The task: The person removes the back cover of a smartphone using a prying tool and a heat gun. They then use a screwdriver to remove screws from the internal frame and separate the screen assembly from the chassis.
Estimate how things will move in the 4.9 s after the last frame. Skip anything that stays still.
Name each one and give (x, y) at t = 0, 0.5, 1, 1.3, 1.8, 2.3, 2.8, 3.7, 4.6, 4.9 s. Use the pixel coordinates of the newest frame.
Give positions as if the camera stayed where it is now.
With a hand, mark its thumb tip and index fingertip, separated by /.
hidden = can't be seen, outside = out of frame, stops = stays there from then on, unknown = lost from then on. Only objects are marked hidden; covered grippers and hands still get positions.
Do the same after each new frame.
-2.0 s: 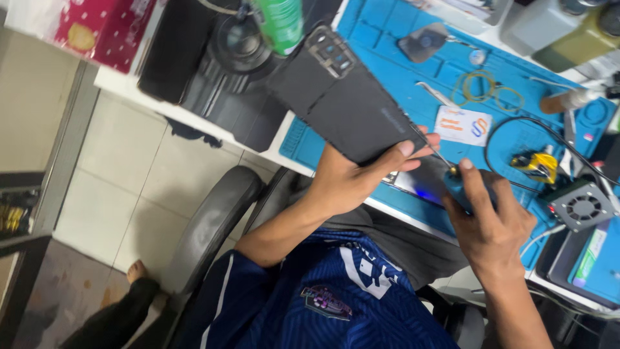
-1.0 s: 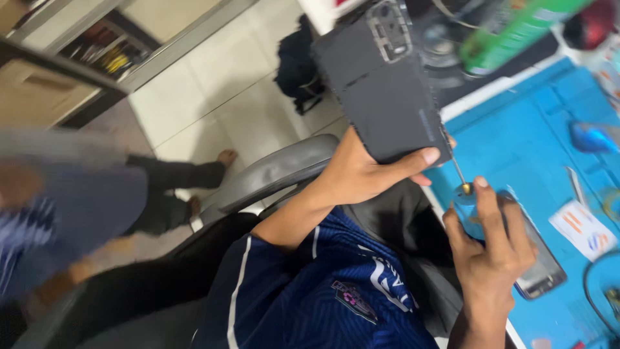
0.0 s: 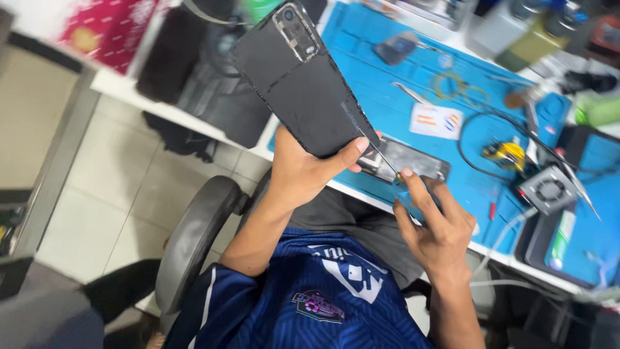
black phone back cover: (305, 85) (420, 128) (441, 129) (447, 135) (440, 123) (441, 123) (430, 116) (408, 121) (395, 115) (397, 119)
blue electric rotary tool with thin metal tip: (417, 201) (481, 220) (461, 237) (457, 240) (459, 242) (455, 239) (452, 236) (447, 216) (445, 211) (449, 204)
left hand: (362, 140)/(361, 125) (431, 192)/(428, 177) (442, 178)/(443, 116) (444, 182)/(444, 121) (446, 169)/(423, 84) (443, 173)/(420, 84) (439, 167)/(405, 83) (425, 160)/(387, 82) (418, 149)/(410, 113) (419, 152)/(412, 126)
right hand: (399, 200)/(407, 170) (457, 218)/(479, 191) (443, 237)/(468, 209) (441, 240)/(466, 213) (444, 243)/(467, 216) (439, 239)/(464, 210) (436, 239)/(461, 209) (430, 216)/(451, 186) (431, 214)/(448, 182) (432, 208)/(453, 175)

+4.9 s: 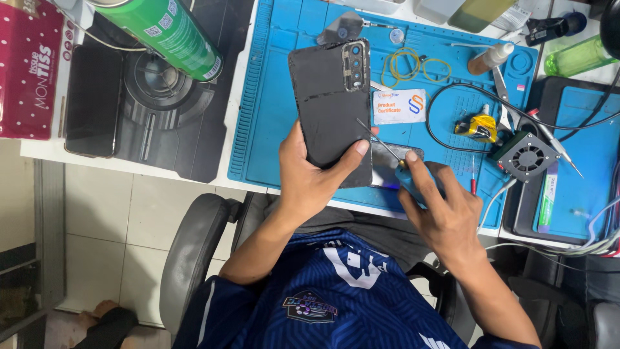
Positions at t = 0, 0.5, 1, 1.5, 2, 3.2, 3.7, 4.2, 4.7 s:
black phone back cover: (332, 113) (330, 116) (321, 115) (331, 121) (338, 127) (302, 147) (213, 211) (177, 253) (175, 248)
blue electric rotary tool with thin metal tip: (417, 182) (416, 180) (413, 187) (423, 172) (425, 168) (393, 176) (309, 189) (263, 207) (271, 201)
left hand: (363, 142)/(349, 116) (360, 145)/(349, 119) (356, 142)/(343, 111) (361, 150)/(351, 119) (363, 156)/(355, 119) (326, 142)/(325, 127) (227, 196)/(212, 166) (187, 237)/(155, 206) (183, 234)/(124, 194)
right hand: (404, 189)/(411, 153) (403, 186)/(410, 152) (400, 192)/(405, 158) (407, 176)/(413, 142) (409, 172)/(417, 137) (385, 182)/(377, 152) (309, 193)/(280, 174) (265, 211)/(230, 197) (270, 205)/(238, 187)

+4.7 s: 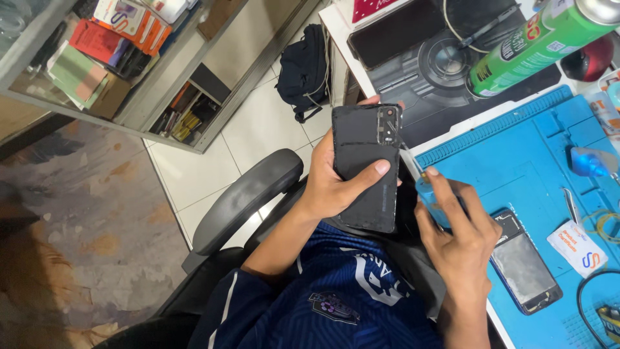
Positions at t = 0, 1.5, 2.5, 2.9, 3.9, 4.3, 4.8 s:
black phone back cover: (366, 167) (562, 258) (558, 279) (519, 257) (507, 261) (518, 247) (532, 250)
blue electric rotary tool with thin metal tip: (436, 201) (564, 337) outside outside outside outside outside
left hand: (386, 164)/(379, 104) (581, 274)/(614, 225) (563, 297)/outside (514, 275)/(554, 265) (496, 276)/(563, 284) (510, 262)/(581, 261) (539, 270)/(609, 268)
right hand: (421, 202)/(432, 170) (540, 321)/(606, 319) (568, 341)/outside outside/(601, 340) outside/(617, 338) outside/(579, 330) outside/(576, 334)

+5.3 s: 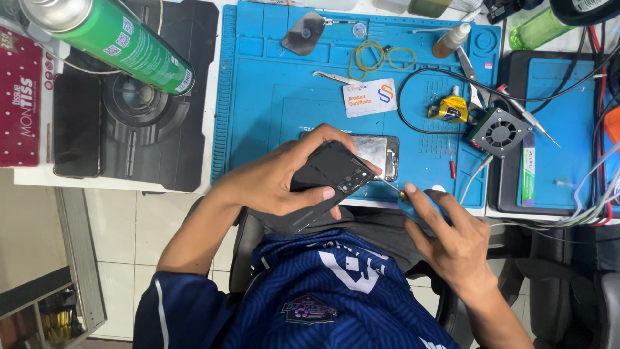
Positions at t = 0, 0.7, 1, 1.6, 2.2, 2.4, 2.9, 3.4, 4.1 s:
black phone back cover: (310, 189) (315, 187) (310, 189) (290, 195) (286, 192) (283, 193) (278, 200) (282, 192) (294, 201)
blue electric rotary tool with thin metal tip: (422, 211) (425, 206) (425, 208) (415, 199) (412, 199) (408, 199) (410, 193) (413, 193) (424, 196)
left hand: (325, 193)/(351, 150) (330, 191)/(355, 146) (324, 193)/(355, 149) (310, 205)/(350, 171) (308, 201)/(348, 168) (300, 203)/(343, 175) (302, 213)/(348, 180) (303, 205)/(351, 180) (312, 213)/(363, 195)
right hand: (409, 219)/(411, 185) (411, 216)/(412, 180) (413, 219)/(412, 183) (399, 212)/(388, 179) (399, 210)/(382, 182) (396, 209)/(379, 182) (396, 205)/(380, 178) (401, 205)/(384, 180) (412, 204)/(392, 183)

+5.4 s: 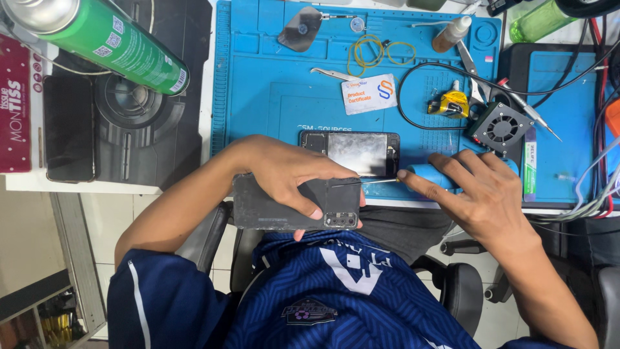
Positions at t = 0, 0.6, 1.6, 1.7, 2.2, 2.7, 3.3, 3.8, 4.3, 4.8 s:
black phone back cover: (296, 203) (296, 207) (375, 88) (355, 92) (339, 79) (349, 85) (352, 85) (349, 88) (348, 89) (336, 90)
blue electric rotary tool with thin metal tip: (441, 176) (437, 178) (445, 179) (418, 181) (404, 201) (413, 199) (413, 194) (412, 197) (414, 191) (406, 189)
left hand: (313, 217)/(359, 208) (314, 222)/(360, 213) (294, 91)/(359, 61) (364, 149)/(356, 83) (367, 143)/(319, 75) (374, 148)/(328, 79) (374, 147)/(334, 79) (373, 149)/(346, 94) (371, 151)/(349, 105) (368, 145)/(350, 112)
right hand: (437, 186)/(401, 172) (435, 185)/(397, 173) (422, 157)/(430, 157) (403, 157)/(409, 158) (383, 205)/(411, 166) (400, 205)/(423, 164) (401, 203)/(423, 159) (402, 207)/(421, 161) (402, 202)/(423, 156) (395, 200)/(417, 154)

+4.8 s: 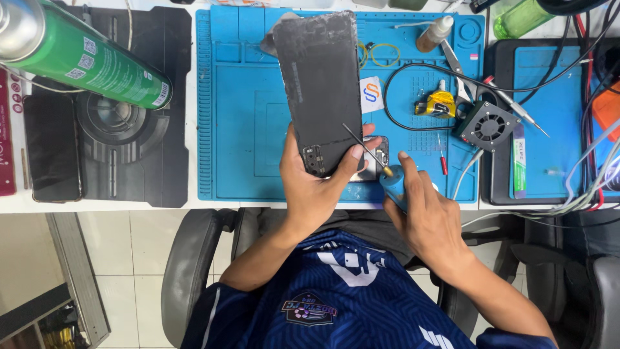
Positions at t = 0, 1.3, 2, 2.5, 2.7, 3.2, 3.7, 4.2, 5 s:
black phone back cover: (321, 94) (322, 96) (325, 98) (332, 103) (336, 103) (349, 121) (343, 138) (340, 143) (340, 150)
blue electric rotary tool with thin metal tip: (398, 189) (402, 184) (401, 181) (406, 173) (409, 176) (416, 179) (409, 188) (410, 191) (419, 183)
left hand: (356, 148)/(336, 115) (363, 144)/(367, 133) (360, 144)/(366, 132) (356, 146)/(368, 134) (352, 145)/(365, 134) (356, 160)/(320, 79) (363, 157)/(356, 125) (358, 157)/(352, 139) (354, 154)/(353, 140)
right hand: (388, 200)/(407, 154) (392, 196)/(411, 149) (390, 190)/(410, 145) (396, 182)/(415, 135) (394, 183)/(420, 137) (403, 187)/(425, 141) (400, 195)/(416, 150) (400, 197)/(415, 153) (406, 191)/(422, 146)

